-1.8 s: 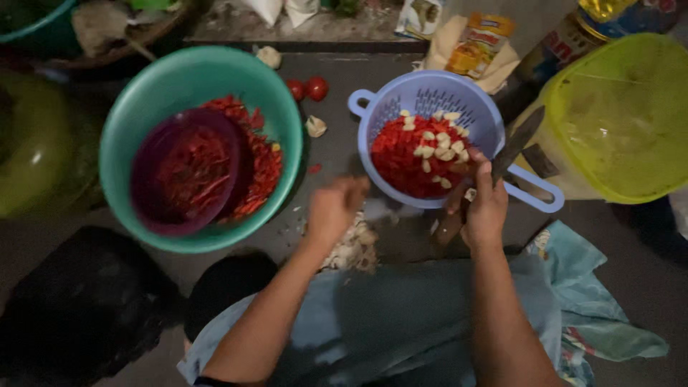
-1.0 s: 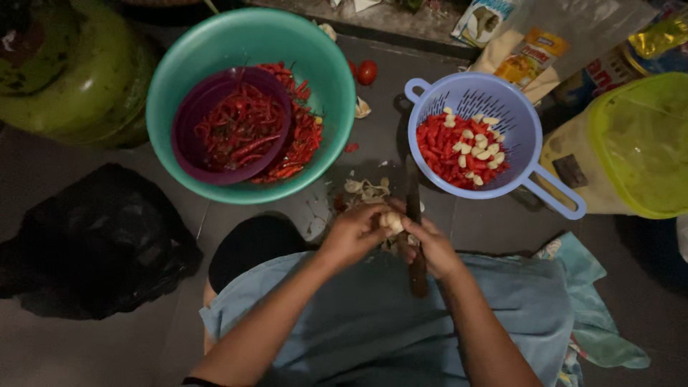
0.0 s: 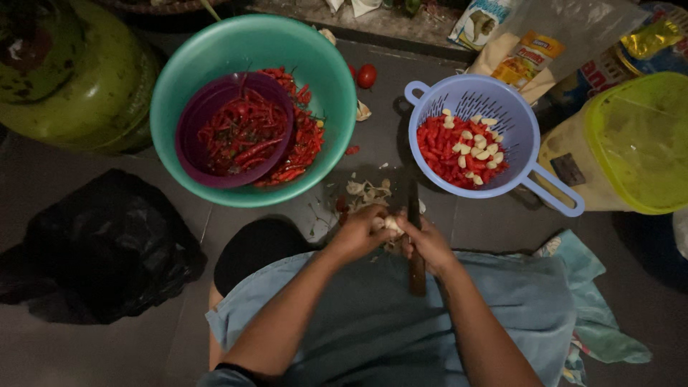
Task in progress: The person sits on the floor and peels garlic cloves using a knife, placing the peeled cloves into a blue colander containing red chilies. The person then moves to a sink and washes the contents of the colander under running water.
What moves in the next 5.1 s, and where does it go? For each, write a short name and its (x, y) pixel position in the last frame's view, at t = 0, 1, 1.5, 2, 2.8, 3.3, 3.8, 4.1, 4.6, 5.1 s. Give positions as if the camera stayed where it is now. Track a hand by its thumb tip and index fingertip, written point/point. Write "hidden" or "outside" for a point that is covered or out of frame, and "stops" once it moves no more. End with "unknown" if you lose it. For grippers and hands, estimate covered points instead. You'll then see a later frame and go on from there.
wooden-handled kitchen knife: (415, 234) (410, 227) (395, 235) (404, 230) (391, 236) (387, 230) (392, 231) (396, 239) (383, 234) (418, 238)
left hand: (394, 235)/(388, 215) (375, 211)/(380, 209) (376, 219)/(380, 222) (380, 216)/(386, 222) (374, 219)/(384, 210) (371, 220)/(380, 214) (380, 224)/(385, 219) (379, 225)/(385, 215) (375, 222)/(381, 219) (381, 231)/(385, 220)
right hand: (398, 218)/(396, 224) (404, 221)/(402, 218) (390, 242)/(394, 214) (401, 239)/(400, 218) (391, 249)/(392, 222) (388, 245)/(390, 221) (399, 243)/(390, 228) (398, 247)/(402, 224) (387, 246)/(393, 223) (414, 237)/(414, 217)

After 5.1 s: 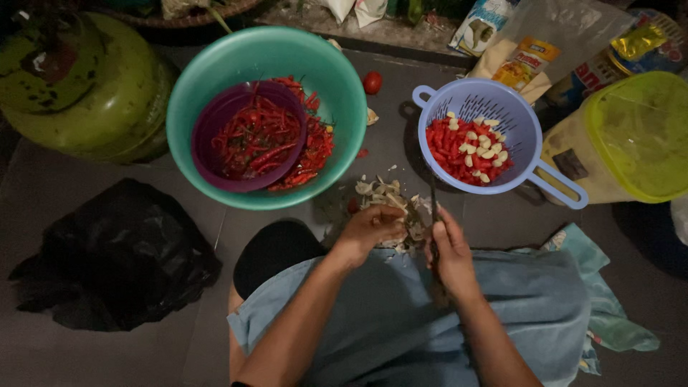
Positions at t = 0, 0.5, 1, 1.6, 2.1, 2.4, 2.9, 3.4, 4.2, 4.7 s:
wooden-handled kitchen knife: (435, 231) (415, 236) (433, 243) (432, 246) (435, 246) (446, 243) (433, 235) (408, 237) (402, 241) (398, 241)
garlic clove: (400, 220) (402, 227) (391, 225) (418, 230) (419, 233) (434, 208) hidden hidden hidden hidden
garlic clove: hidden hidden hidden hidden hidden hidden (391, 210) (383, 220) (386, 223) (383, 233)
left hand: (399, 226)/(401, 216) (403, 231)/(404, 215) (392, 225)/(398, 224) (413, 231)/(412, 225) (413, 238)/(409, 235) (438, 197)/(437, 210) (399, 209)/(408, 205) (391, 221)/(397, 211) (385, 221)/(392, 211) (380, 220)/(392, 215)
right hand: (432, 229)/(430, 211) (417, 239)/(410, 224) (434, 233)/(422, 236) (419, 236)/(416, 236) (421, 234)/(418, 242) (436, 228)/(432, 231) (442, 229)/(422, 248) (410, 247)/(409, 225) (401, 254)/(400, 224) (398, 254)/(400, 220)

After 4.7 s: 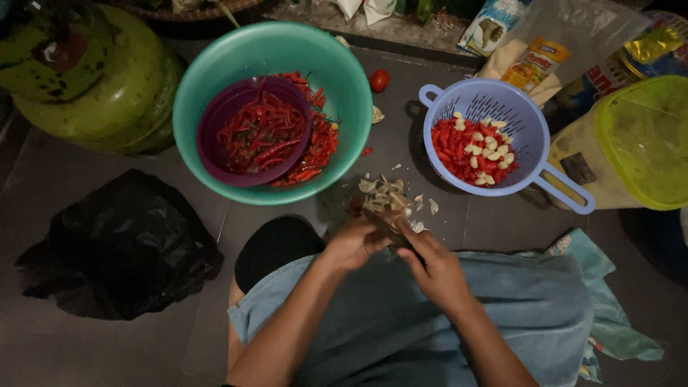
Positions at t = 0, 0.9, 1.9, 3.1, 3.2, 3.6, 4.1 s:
wooden-handled kitchen knife: (399, 240) (403, 237) (403, 237) (417, 237) (414, 242) (419, 236) (435, 235)
garlic clove: (384, 231) (389, 231) (387, 229) (398, 225) (397, 226) (396, 227) (403, 229)
left hand: (381, 218)/(394, 214) (385, 219)/(397, 213) (384, 220)/(392, 216) (395, 230)/(403, 222) (395, 231)/(399, 216) (396, 234)/(394, 217) (403, 236)/(400, 215)
right hand: (399, 253)/(401, 219) (401, 248)/(404, 218) (401, 250)/(404, 221) (413, 238)/(416, 220) (408, 242)/(410, 223) (418, 237)/(416, 222) (434, 229)/(425, 223)

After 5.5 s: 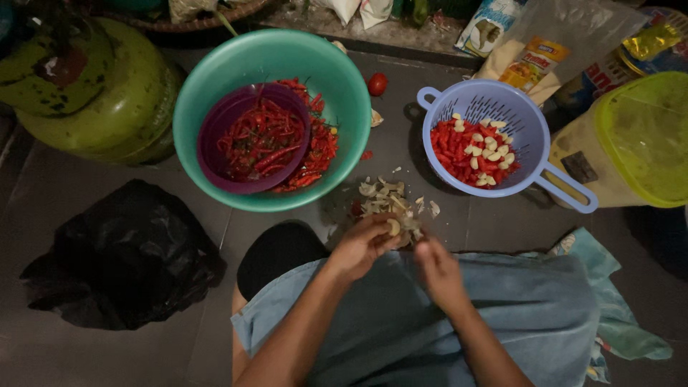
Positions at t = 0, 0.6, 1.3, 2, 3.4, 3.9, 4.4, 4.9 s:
blue plastic colander with chilies: (487, 138) (487, 138) (487, 138) (488, 137) (476, 143) (480, 160) stops
wooden-handled kitchen knife: (424, 245) (437, 241) (411, 240) (519, 199) (424, 226) (424, 226) (419, 218) (435, 217)
garlic clove: (393, 227) (397, 229) (403, 237) (445, 168) hidden hidden hidden hidden
left hand: (388, 224)/(396, 225) (394, 229)/(402, 218) (402, 242)/(403, 239) (444, 176)/(449, 161) (391, 218)/(390, 203) (392, 221)/(390, 201) (396, 218)/(396, 210) (398, 234)/(393, 204)
right hand: (421, 245)/(423, 227) (423, 239)/(421, 238) (408, 242)/(409, 228) (535, 152)/(514, 170) (485, 199)/(487, 185) (476, 206)/(458, 208) (418, 239)/(428, 224) (425, 224)/(436, 215)

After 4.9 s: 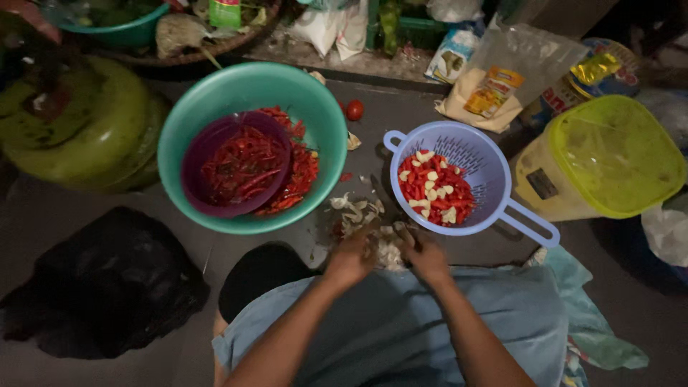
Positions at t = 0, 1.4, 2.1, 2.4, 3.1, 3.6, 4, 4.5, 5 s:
blue plastic colander with chilies: (450, 178) outside (221, 131) (225, 117) (209, 142) (135, 73) (89, 80) (103, 145) (232, 168)
wooden-handled kitchen knife: (409, 232) (352, 52) (352, 52) (352, 52) (352, 52) hidden hidden hidden hidden
red tomato: (354, 110) hidden hidden (369, 83) (247, 150) (192, 106) (160, 115) (170, 169) (272, 174)
red tomato: hidden hidden hidden (368, 101) (222, 117) (153, 69) (109, 72) (125, 127) (242, 137)
left hand: (374, 249)/(367, 221) (273, 30)/(277, 27) (217, 178)/(220, 176) (226, 171)/(225, 171) (209, 207)/(215, 205) (143, 163)/(136, 158) (114, 180)/(105, 174) (136, 208)/(132, 207) (206, 224)/(205, 224)
right hand: (400, 239)/(411, 230) (374, 5)/outside (329, 107)/(335, 89) (377, 69)/(373, 75) (327, 139)/(334, 123) (319, 92)/(327, 81) (314, 96)/(321, 86) (305, 89)/(310, 79) (320, 87)/(327, 80)

